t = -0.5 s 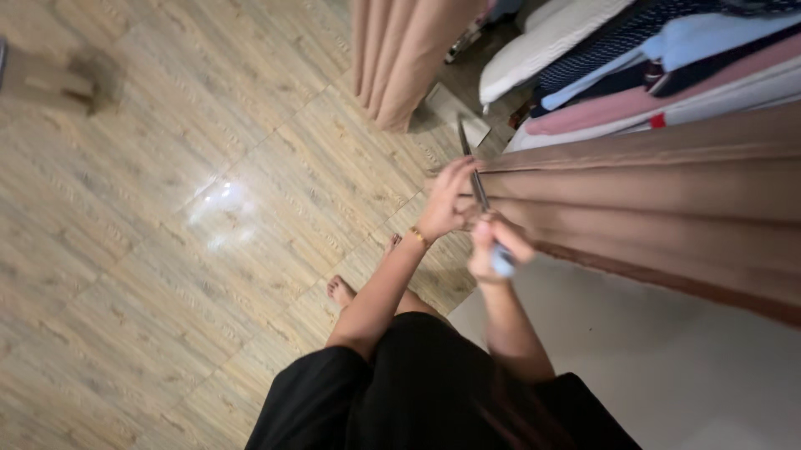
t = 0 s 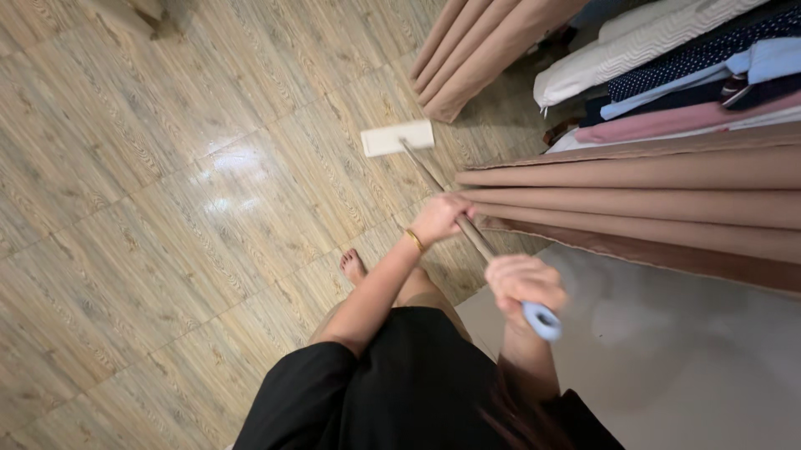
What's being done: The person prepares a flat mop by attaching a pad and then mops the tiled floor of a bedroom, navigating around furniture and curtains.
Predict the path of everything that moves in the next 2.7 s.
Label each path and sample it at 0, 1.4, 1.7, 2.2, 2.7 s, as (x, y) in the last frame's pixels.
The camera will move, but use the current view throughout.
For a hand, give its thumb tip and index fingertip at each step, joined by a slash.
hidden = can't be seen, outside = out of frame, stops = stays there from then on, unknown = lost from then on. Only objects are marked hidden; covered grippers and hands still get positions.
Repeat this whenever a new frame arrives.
flat mop with white pad and long handle: (436, 183) outside outside outside (384, 107)
left hand: (470, 214)/(465, 214) (497, 48)/(506, 4) (461, 20)/outside outside (458, 93)/(452, 94)
right hand: (500, 302)/(510, 300) (575, 35)/(569, 56) outside outside (551, 81)/(572, 80)

